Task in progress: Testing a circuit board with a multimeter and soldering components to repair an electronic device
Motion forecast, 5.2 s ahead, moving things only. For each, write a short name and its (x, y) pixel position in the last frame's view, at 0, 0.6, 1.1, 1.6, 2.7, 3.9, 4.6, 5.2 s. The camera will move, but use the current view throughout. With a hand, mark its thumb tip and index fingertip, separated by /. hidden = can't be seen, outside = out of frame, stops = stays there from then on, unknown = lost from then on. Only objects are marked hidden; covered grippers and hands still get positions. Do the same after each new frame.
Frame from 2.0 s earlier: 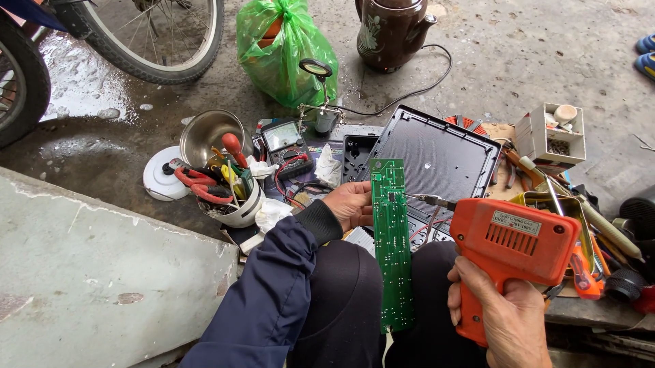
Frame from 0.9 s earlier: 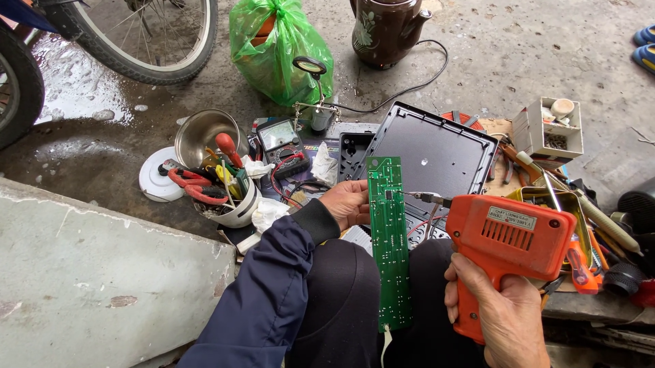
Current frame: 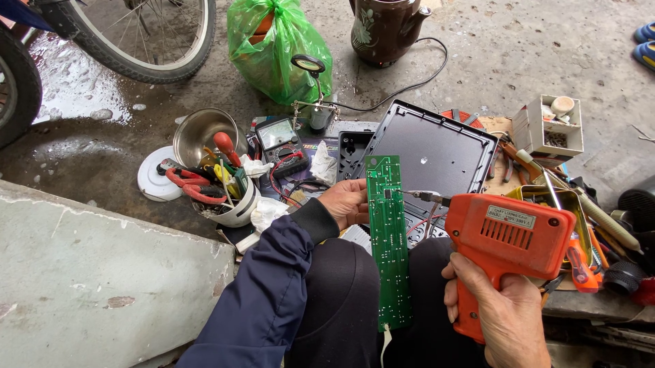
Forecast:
orange soldering gun: (501, 243) (507, 246) (503, 244) (503, 242) (511, 236) (508, 222) (513, 170) (507, 140)
right hand: (461, 260)/(453, 270) (465, 261)/(451, 267) (462, 261)/(455, 271) (462, 259)/(455, 265) (469, 254)/(455, 258) (476, 247)/(471, 257) (497, 211)/(487, 221) (500, 180)/(509, 198)

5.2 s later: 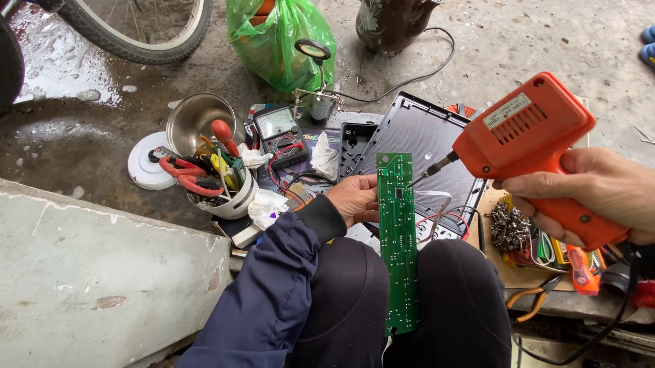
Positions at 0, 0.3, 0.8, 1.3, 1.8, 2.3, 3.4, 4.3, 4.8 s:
long green and brown circuit board: (398, 242) (398, 243) (394, 238) (366, 231) (353, 224) (368, 215) (401, 245) stops
orange soldering gun: (526, 145) (521, 133) (590, 125) outside (611, 137) (641, 149) (583, 245) (547, 225) (545, 225)
left hand: (389, 188)/(395, 187) (390, 188)/(396, 188) (385, 185)/(392, 186) (361, 197)/(367, 198) (346, 201)/(339, 205) (361, 200)/(370, 201) (394, 190)/(399, 192) stops
right hand: (516, 186)/(523, 205) (513, 173)/(507, 180) (570, 164)/(558, 185) (622, 158)/(620, 157) (585, 155)/(587, 164) (605, 163)/(596, 177) (541, 267)/(528, 267) (514, 253)/(499, 262) (513, 250)/(498, 259)

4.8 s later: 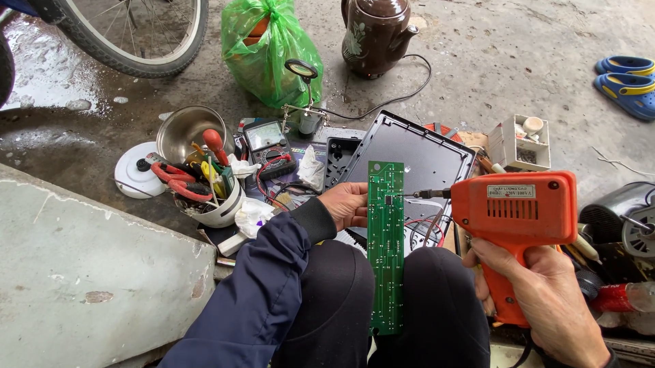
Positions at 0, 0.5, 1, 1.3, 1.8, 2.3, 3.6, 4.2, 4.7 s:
orange soldering gun: (512, 221) (509, 208) (503, 198) (504, 199) (501, 199) (500, 200) (508, 221) (499, 248) (493, 245)
right hand: (485, 244)/(473, 253) (489, 242)/(479, 246) (483, 232)/(478, 242) (484, 232)/(483, 251) (480, 230)/(480, 254) (480, 232)/(477, 256) (481, 245)/(468, 259) (466, 263)/(453, 274) (460, 262)/(452, 271)

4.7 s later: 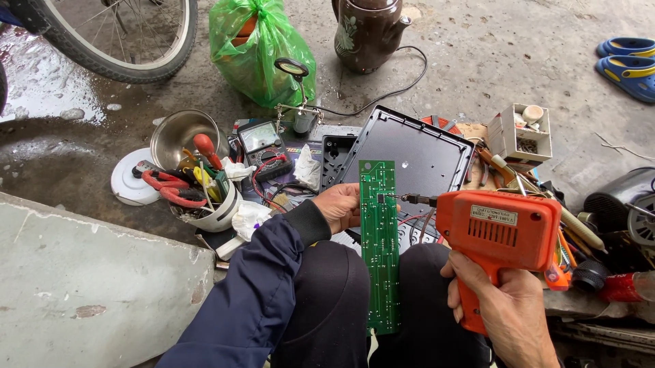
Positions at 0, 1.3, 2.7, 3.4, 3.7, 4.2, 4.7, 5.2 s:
orange soldering gun: (492, 241) (487, 238) (487, 238) (486, 236) (485, 234) (484, 231) (494, 235) (513, 231)
left hand: (374, 206)/(385, 198) (370, 197)/(385, 197) (367, 196)/(382, 196) (368, 196)/(382, 196) (367, 194)/(381, 195) (369, 196)/(383, 195) (365, 188)/(384, 193) (360, 187)/(379, 195)
right hand: (459, 260)/(451, 270) (456, 257)/(451, 264) (455, 258)/(451, 269) (455, 257)/(450, 271) (454, 255)/(450, 269) (455, 253)/(451, 267) (460, 252)/(447, 264) (483, 248)/(465, 252)

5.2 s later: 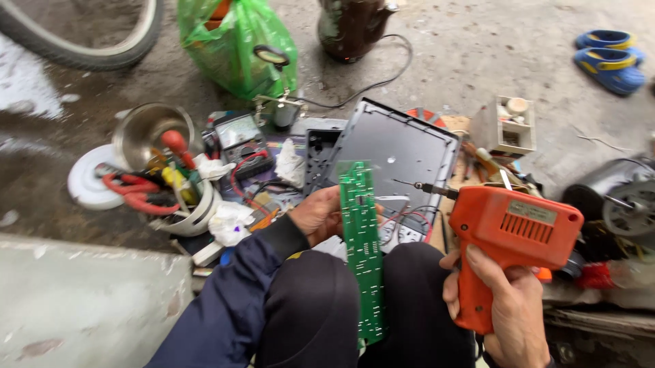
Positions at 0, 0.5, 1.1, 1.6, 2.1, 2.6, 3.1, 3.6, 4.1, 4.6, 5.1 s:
long green and brown circuit board: (362, 250) (349, 225) (398, 212) (438, 202) (419, 208) (397, 233) (395, 232) (394, 238) (392, 242) (394, 241) (397, 243)
orange soldering gun: (509, 239) (528, 236) (512, 232) (545, 246) stops
left hand: (350, 189)/(369, 196) (347, 169)/(362, 169) (399, 171)/(406, 163) (428, 195)/(428, 181) (410, 199)/(416, 186) (403, 198)/(406, 187) (396, 199)/(401, 190) (392, 202)/(400, 190) (391, 204)/(402, 190) (389, 204)/(394, 184) (391, 203)/(395, 177)
right hand: (476, 254)/(457, 257) (524, 231)/(509, 241) (506, 240)/(510, 258) (413, 242)/(412, 186) (403, 239)/(395, 225) (410, 226)/(392, 205) (412, 224)/(390, 210) (418, 225)/(412, 230) (417, 226)/(417, 234) (422, 226)/(417, 231) (422, 215)/(402, 206)

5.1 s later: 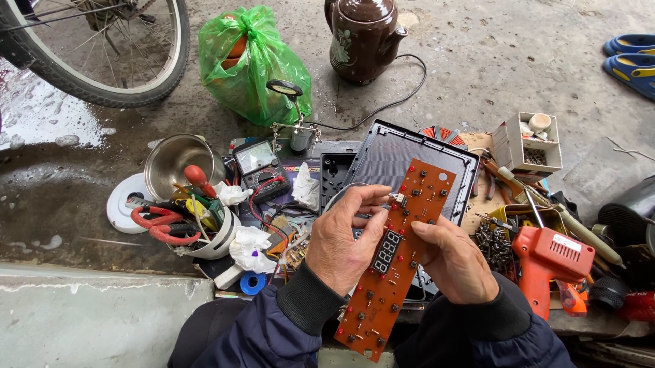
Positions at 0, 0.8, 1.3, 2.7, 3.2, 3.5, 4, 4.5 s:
long green and brown circuit board: (396, 259) (389, 253) (389, 260) (386, 260) (384, 259) (381, 258) (377, 259) (382, 242)
left hand: (385, 219)/(387, 193) (390, 221)/(391, 204) (392, 230)/(391, 203) (388, 234)/(384, 203) (387, 236)/(383, 203) (385, 234)/(380, 203) (378, 233)/(378, 204) (399, 252)/(371, 222)
right hand: (423, 229)/(403, 220) (412, 234)/(392, 226) (419, 234)/(399, 231) (417, 241)/(399, 235) (413, 242)/(394, 232) (410, 241)/(393, 235) (401, 242)/(388, 241) (367, 262)/(369, 243)

